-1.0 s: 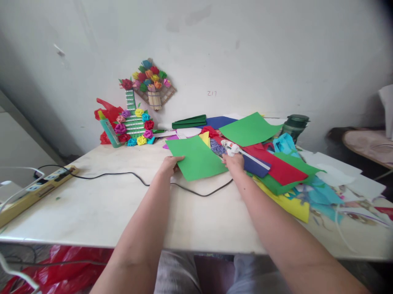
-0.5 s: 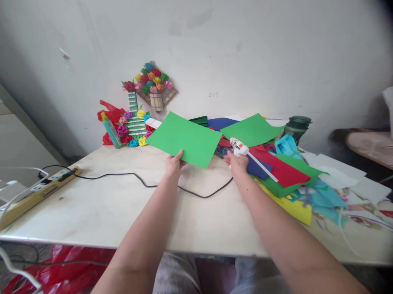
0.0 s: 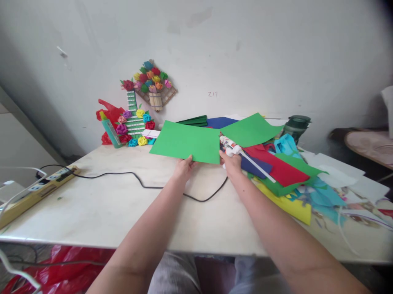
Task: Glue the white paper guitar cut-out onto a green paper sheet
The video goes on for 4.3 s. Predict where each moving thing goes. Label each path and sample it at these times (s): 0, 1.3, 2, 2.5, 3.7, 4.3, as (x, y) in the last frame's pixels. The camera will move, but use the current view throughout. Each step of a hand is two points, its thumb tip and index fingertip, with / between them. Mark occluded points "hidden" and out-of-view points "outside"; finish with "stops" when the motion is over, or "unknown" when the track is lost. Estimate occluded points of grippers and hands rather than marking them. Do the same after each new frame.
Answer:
green paper sheet: (187, 142) (189, 155) (191, 152) (192, 152) (182, 154) (181, 154)
white paper guitar cut-out: (151, 134) (153, 158) (155, 158) (155, 158) (146, 167) (146, 167)
left hand: (193, 155)/(191, 150) (200, 168)/(202, 163) (199, 161)/(197, 164) (200, 160)/(195, 162) (197, 158)/(194, 161) (197, 158)/(192, 162)
right hand: (220, 151)/(224, 148) (221, 158)/(223, 154) (225, 151)/(227, 152) (226, 148)/(228, 149) (224, 147)/(224, 152) (224, 157)/(227, 159)

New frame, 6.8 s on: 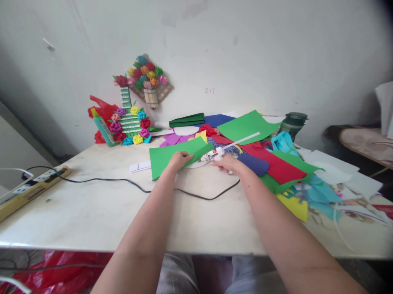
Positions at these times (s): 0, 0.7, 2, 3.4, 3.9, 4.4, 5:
white hot glue gun: (215, 153) (215, 154) (217, 153) (220, 152) stops

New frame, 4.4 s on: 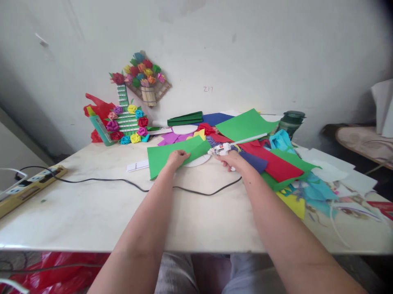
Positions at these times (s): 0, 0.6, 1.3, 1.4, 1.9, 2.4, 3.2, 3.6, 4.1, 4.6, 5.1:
left hand: (191, 154)/(186, 159) (191, 154)/(186, 159) (191, 154)/(187, 158) (191, 154)/(187, 159) (191, 154)/(187, 159) (191, 154)/(187, 159) (192, 154)/(187, 159) (192, 155)/(189, 159) (198, 159)/(195, 157) (205, 166)/(201, 157) (209, 169)/(203, 157)
right hand: (216, 158)/(221, 160) (214, 158)/(221, 160) (212, 161)/(220, 162) (211, 161)/(219, 162) (214, 159)/(219, 160) (210, 160)/(216, 161) (212, 159)/(219, 161) (216, 151)/(220, 155) (215, 149)/(219, 153) stops

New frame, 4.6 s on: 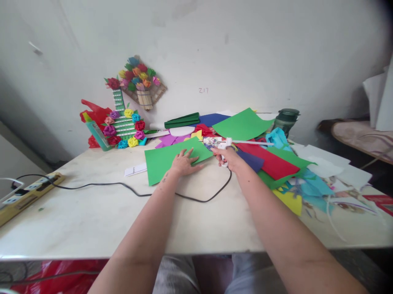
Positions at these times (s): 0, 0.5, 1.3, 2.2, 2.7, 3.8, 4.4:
white hot glue gun: (219, 144) (220, 144) (225, 142) (230, 140) stops
left hand: (203, 167)/(199, 158) (206, 169)/(201, 158) (205, 166)/(201, 157) (209, 168)/(199, 148) (210, 169)/(201, 147) (210, 170)/(203, 149) (208, 168)/(204, 151)
right hand: (211, 149)/(216, 153) (211, 149)/(215, 153) (216, 144)/(217, 150) (224, 141)/(223, 147) stops

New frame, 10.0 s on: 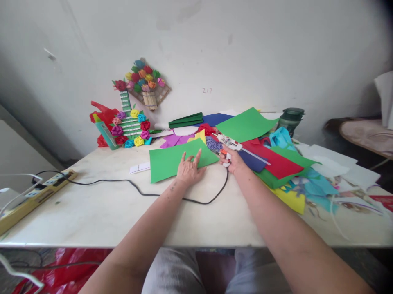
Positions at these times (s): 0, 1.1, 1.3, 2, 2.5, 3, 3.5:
white hot glue gun: (229, 144) (230, 144) (229, 143) (228, 143) (225, 144) (221, 146) (221, 145)
left hand: (206, 168)/(201, 150) (206, 168)/(203, 152) (207, 169)/(204, 152) (209, 169)/(208, 153) (211, 171)/(206, 153) (211, 172)/(207, 155) (204, 172)/(203, 155)
right hand: (223, 145)/(222, 151) (223, 145)/(222, 151) (223, 145)/(222, 151) (222, 145)/(221, 151) (217, 147)/(217, 149) (214, 149)/(214, 151) (214, 150)/(214, 151)

